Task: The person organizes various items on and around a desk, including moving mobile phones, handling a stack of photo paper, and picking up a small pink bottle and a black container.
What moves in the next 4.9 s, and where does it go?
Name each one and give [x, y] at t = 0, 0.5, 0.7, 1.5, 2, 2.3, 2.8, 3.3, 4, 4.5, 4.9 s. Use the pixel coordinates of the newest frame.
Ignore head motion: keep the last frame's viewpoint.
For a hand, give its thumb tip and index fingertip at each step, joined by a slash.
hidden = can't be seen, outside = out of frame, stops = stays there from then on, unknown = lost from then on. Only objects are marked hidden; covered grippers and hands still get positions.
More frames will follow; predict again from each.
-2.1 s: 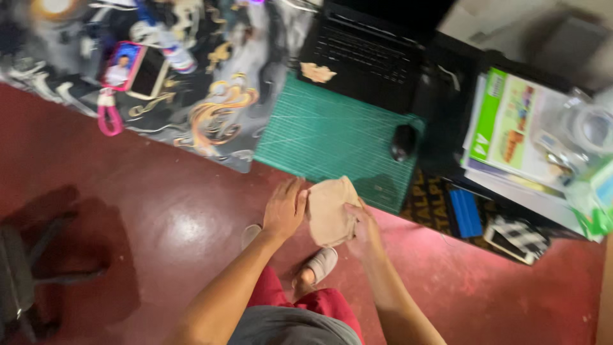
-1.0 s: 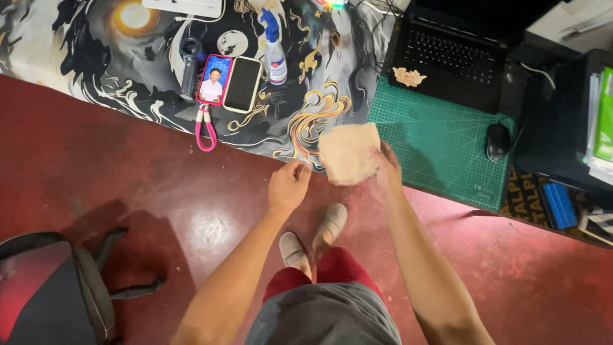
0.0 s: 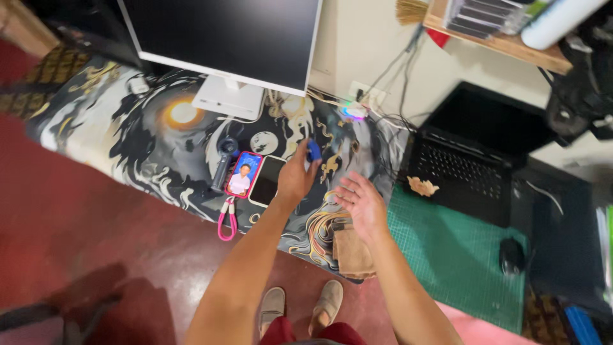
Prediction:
spray bottle with blue trigger: [310, 158] [336, 278] [339, 303] [421, 310] [436, 293] [446, 292] stops
left hand: [320, 160]/[309, 139] [353, 293]/[351, 269] [356, 319]/[352, 294] [440, 326]/[448, 301] [458, 319]/[452, 282] outside outside outside outside outside outside
right hand: [363, 180]/[351, 175] [394, 252]/[377, 252] [398, 282]/[381, 286] outside outside outside outside outside outside outside outside

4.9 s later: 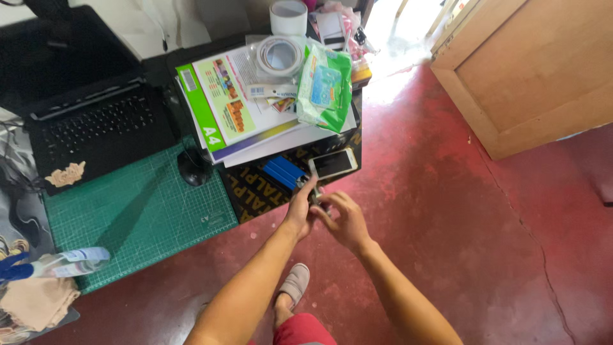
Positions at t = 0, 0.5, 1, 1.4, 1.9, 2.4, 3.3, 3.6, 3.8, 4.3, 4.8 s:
black and white checkered pouch: [312, 195] [300, 220] [264, 238] [154, 316] outside outside outside outside outside outside outside
small white smartphone: [333, 164] [338, 160] [323, 204] [171, 298] outside outside outside outside stops
left hand: [312, 178]/[318, 185] [306, 201]/[306, 203] [253, 212]/[266, 224] [121, 301]/[144, 310] outside outside outside outside outside outside outside
right hand: [317, 212]/[323, 203] [336, 159]/[341, 169] [330, 198]/[330, 191] [176, 276]/[174, 281] [29, 344]/outside outside outside outside outside outside outside

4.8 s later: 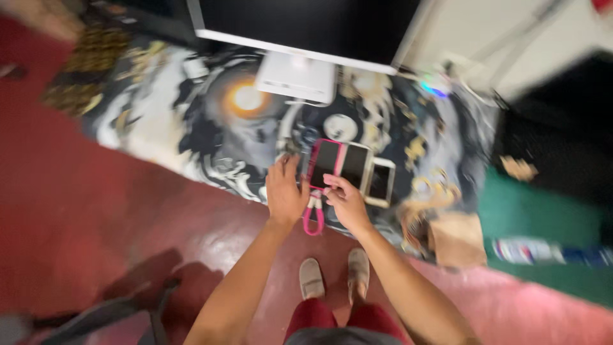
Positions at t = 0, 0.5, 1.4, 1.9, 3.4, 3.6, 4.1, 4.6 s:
black and white checkered pouch: [285, 161] [303, 166] [303, 166] [303, 166] [303, 166] [303, 166] [303, 166] hidden
left hand: [303, 178]/[295, 157] [425, 255]/[429, 241] outside outside outside outside outside outside
right hand: [327, 188]/[325, 176] [432, 262]/[434, 251] outside outside outside outside outside outside

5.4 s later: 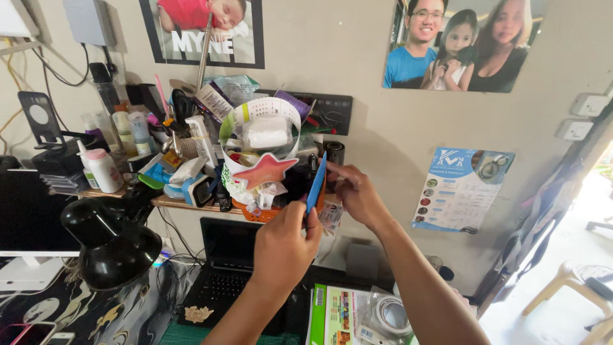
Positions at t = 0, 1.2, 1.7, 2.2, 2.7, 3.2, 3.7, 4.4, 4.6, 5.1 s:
blue plastic squeegee: [316, 184] [330, 165] [323, 176] [323, 176] hidden hidden hidden hidden hidden hidden
left hand: [314, 211]/[302, 218] [324, 200]/[327, 173] [331, 258]/[330, 246] [320, 272]/[317, 257] outside outside outside/[411, 343] outside outside outside
right hand: [345, 191]/[326, 165] [345, 201]/[340, 185] [332, 224]/[332, 206] [327, 218]/[328, 199] outside/[367, 344] outside outside outside outside outside

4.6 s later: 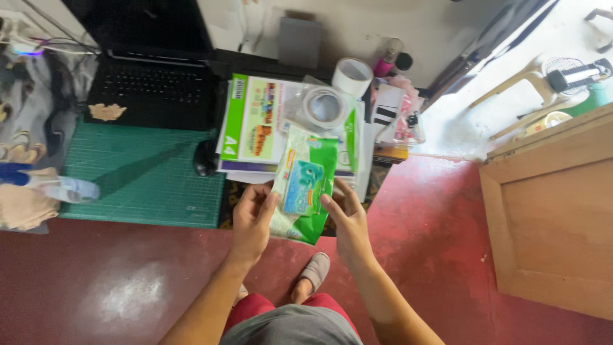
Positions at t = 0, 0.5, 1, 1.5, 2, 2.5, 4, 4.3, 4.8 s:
green wet wipes pack: [305, 188] [199, 233] [179, 199] [149, 184] [159, 179] stops
coiled white cable in clear bag: [321, 108] [321, 108] [321, 108] [321, 108] [321, 108] [317, 112] [208, 170] [180, 204] [182, 183]
left hand: [276, 194]/[274, 195] [192, 238]/[202, 228] [170, 210]/[165, 198] [166, 203]/[158, 185] [252, 166]/[254, 157] [310, 101]/[290, 95] [196, 167]/[195, 157] [165, 203]/[168, 199] [169, 180]/[159, 172]
right hand: [326, 199]/[332, 179] [220, 231]/[222, 224] [195, 205]/[203, 192] [199, 209]/[204, 193] [296, 173]/[294, 163] [344, 127]/[346, 119] [231, 166]/[236, 152] [199, 196]/[207, 186] [193, 183]/[203, 175]

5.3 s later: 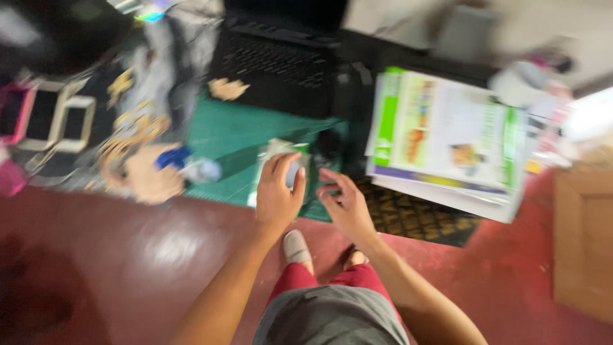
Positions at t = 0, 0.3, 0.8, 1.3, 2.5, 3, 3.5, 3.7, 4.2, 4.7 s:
white tape roll: [518, 83] [518, 83] [509, 77] [509, 59] [334, 145] [242, 141] [238, 145] stops
tiny black clip: hidden hidden hidden hidden hidden [298, 161] [316, 158] [369, 161] [527, 178] [564, 131]
left hand: [302, 170]/[296, 152] [423, 154]/[428, 137] [501, 103]/[511, 80] [501, 81]/[506, 71] [336, 171]/[337, 161] [248, 158]/[249, 149] [284, 156]/[283, 142] [355, 161]/[357, 156] [530, 182]/[528, 178] [579, 164]/[574, 161]
right hand: [321, 193]/[323, 173] [436, 158]/[435, 145] [509, 140]/[506, 130] [517, 139]/[513, 129] [376, 153]/[377, 151] [300, 163]/[301, 162] [322, 158]/[320, 158] [379, 165]/[374, 166] [534, 181]/[528, 180] [573, 136]/[568, 132]

